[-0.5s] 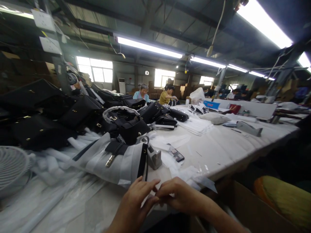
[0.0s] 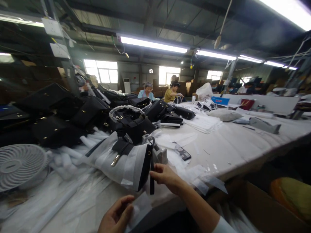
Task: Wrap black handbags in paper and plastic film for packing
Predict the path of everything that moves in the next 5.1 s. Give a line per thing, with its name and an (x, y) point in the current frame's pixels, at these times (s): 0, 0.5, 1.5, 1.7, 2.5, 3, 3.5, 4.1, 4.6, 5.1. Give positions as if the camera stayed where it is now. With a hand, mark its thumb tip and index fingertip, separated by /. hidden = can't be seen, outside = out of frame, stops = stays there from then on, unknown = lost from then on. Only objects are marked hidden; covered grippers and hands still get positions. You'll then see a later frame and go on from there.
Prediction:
black handbag wrapped in white paper: (122, 162) (119, 176) (122, 177) (122, 177) (124, 176) (123, 175) (125, 175) (130, 171) (134, 168) (138, 165)
clear plastic film strip: (139, 210) outside outside outside outside outside outside (144, 197) (150, 187) (156, 179)
left hand: (132, 204)/(135, 201) outside outside outside outside outside (126, 226)/(127, 221) (141, 201)/(140, 197) (150, 190)/(148, 185) (157, 181)/(153, 172)
right hand: (148, 173)/(148, 173) (134, 201)/(135, 205) (134, 204)/(134, 206) (134, 203)/(133, 207) (134, 202)/(134, 206) (134, 202)/(134, 205) (135, 204)/(133, 206) (149, 185)/(145, 198) (160, 182)/(150, 187) (160, 176)/(151, 179)

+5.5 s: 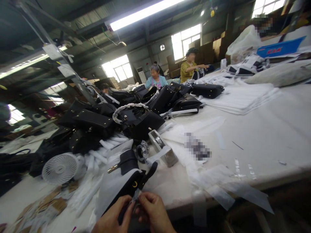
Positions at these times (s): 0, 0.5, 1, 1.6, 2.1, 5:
black handbag wrapped in white paper: (121, 179) (118, 179) (112, 183) (115, 184) (109, 185) hidden
clear plastic film strip: (136, 199) (133, 198) (130, 202) (121, 232) (124, 217) hidden
right hand: (139, 193)/(136, 201) (145, 181)/(144, 181) (139, 193)/(140, 196) (134, 198)/(137, 211) (126, 211)/(127, 213) (159, 144)/(162, 147)

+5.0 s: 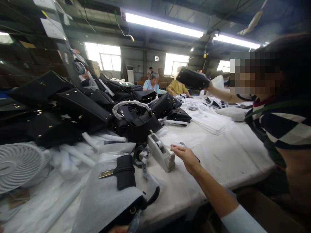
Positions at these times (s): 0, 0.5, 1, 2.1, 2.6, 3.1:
clear plastic film strip: hidden hidden (133, 232) outside outside outside
right hand: (172, 149)/(171, 151) (175, 161)/(175, 164) (138, 231)/outside outside outside outside

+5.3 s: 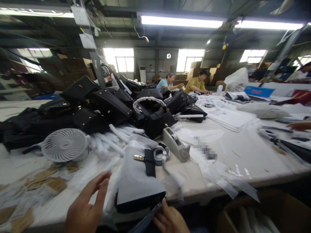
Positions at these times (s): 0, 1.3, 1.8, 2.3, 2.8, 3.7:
black handbag wrapped in white paper: (139, 175) (128, 176) (128, 176) (129, 177) (130, 176) (130, 175)
left hand: (108, 183)/(108, 175) (130, 211)/(135, 196) unknown
right hand: (165, 201)/(158, 206) (158, 164)/(161, 164) (164, 158)/(164, 155) (176, 196)/(171, 191) (169, 190)/(158, 183) (164, 185)/(158, 177)

